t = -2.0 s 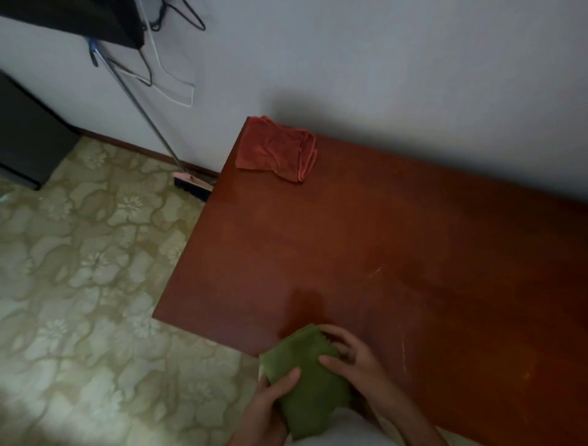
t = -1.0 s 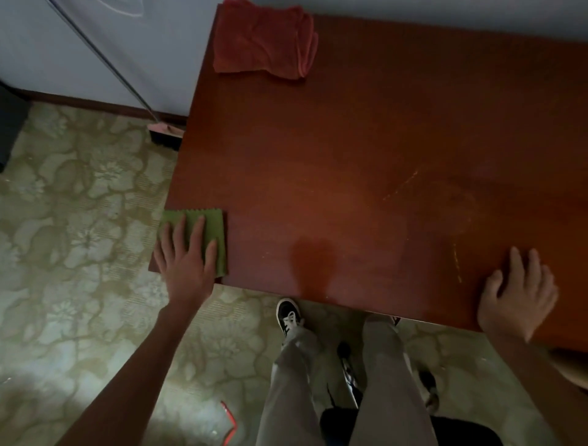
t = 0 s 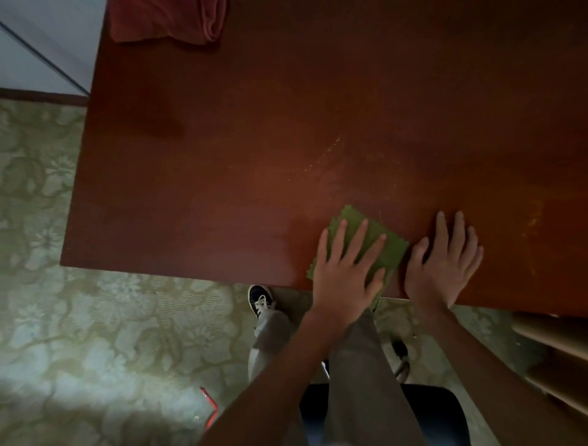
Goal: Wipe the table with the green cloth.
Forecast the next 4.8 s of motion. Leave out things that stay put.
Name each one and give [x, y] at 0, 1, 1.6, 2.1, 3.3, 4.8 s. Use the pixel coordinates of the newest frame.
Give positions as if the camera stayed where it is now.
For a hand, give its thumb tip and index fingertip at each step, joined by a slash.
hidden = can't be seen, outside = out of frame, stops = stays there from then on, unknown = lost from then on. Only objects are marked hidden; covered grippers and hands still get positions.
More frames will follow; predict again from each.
green cloth: [357, 256] [312, 205] [249, 222] [193, 149] [327, 239] [500, 193]
left hand: [378, 268]/[377, 235] [332, 217]/[332, 185] [268, 228]/[264, 200] [213, 145]/[196, 125] [351, 244]/[334, 218] [521, 211]/[524, 181]
right hand: [429, 238]/[446, 216] [430, 240]/[447, 217] [434, 244]/[448, 216] [432, 244]/[445, 217] [574, 248]/[583, 225] [573, 249]/[580, 223]

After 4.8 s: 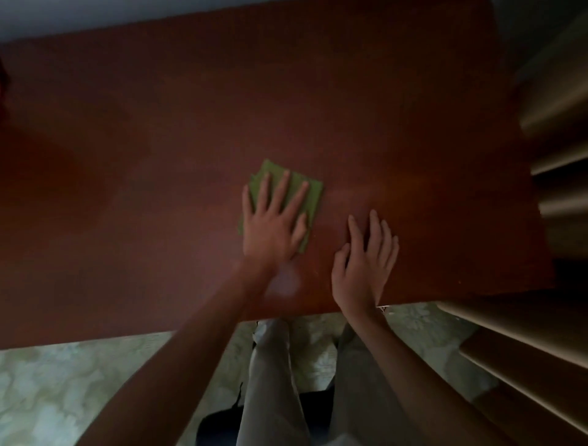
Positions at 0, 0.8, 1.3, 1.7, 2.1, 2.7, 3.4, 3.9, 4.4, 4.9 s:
green cloth: [280, 204] [136, 223] [302, 191] [371, 301] [267, 210] [502, 297] [408, 151] [458, 285] [268, 137] [464, 157]
left hand: [301, 217]/[303, 188] [157, 223]/[138, 205] [325, 200]/[317, 173] [386, 324]/[400, 293] [286, 211]/[273, 185] [533, 332]/[533, 293] [433, 161]/[413, 136] [463, 308]/[481, 275] [288, 140]/[267, 121] [478, 176]/[478, 148]
right hand: [351, 245]/[356, 217] [495, 236]/[508, 212] [498, 238]/[509, 214] [497, 238]/[509, 213] [497, 237]/[507, 213] [543, 234]/[524, 222] [537, 254]/[518, 246] [530, 193]/[528, 182] [510, 150]/[519, 152] [518, 146]/[524, 144]

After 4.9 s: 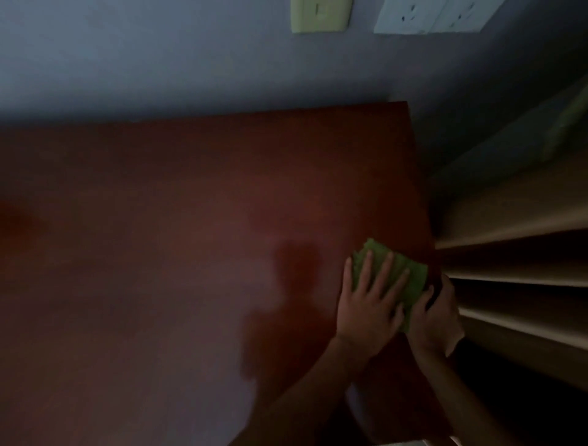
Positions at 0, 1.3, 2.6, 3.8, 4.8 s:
green cloth: [386, 283] [44, 277] outside [22, 157] [21, 192]
left hand: [397, 308]/[400, 275] [73, 288]/[67, 257] outside [55, 153]/[44, 134] [60, 181]/[38, 165]
right hand: [431, 286]/[442, 273] [107, 266]/[115, 237] [93, 267]/[108, 240] [245, 204]/[260, 183] [247, 203]/[257, 181]

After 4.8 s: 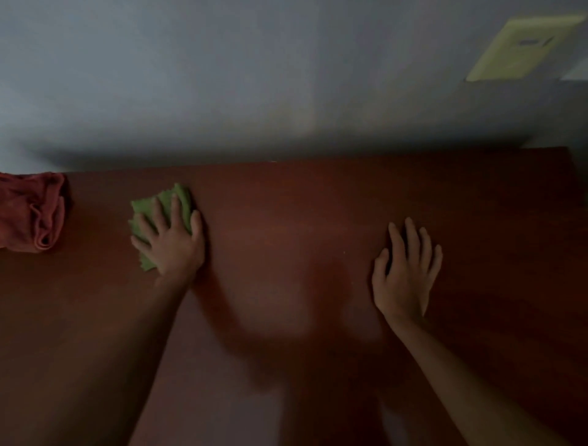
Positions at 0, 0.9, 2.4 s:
green cloth: [164, 225] [315, 246] [550, 226]
left hand: [197, 216]/[177, 200] [348, 255]/[322, 228] [581, 257]/[569, 223]
right hand: [388, 251]/[396, 227] outside outside/[572, 275]

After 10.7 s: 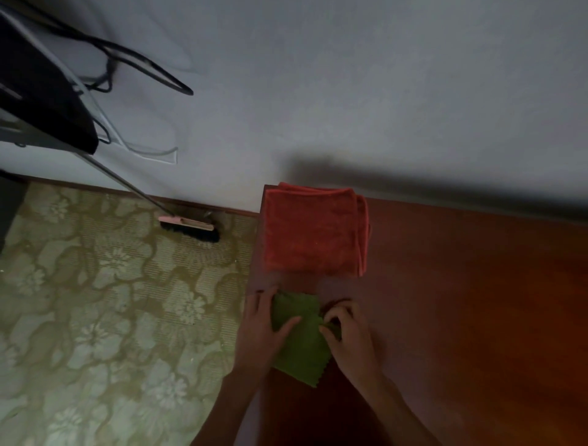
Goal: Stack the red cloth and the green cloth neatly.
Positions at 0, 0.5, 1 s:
green cloth: [298, 337] [293, 317] [292, 311]
left hand: [299, 314]/[278, 286] [272, 295]/[270, 285] [265, 276]/[259, 275]
right hand: [318, 331]/[323, 324] [305, 290]/[314, 278] [306, 325]/[307, 306]

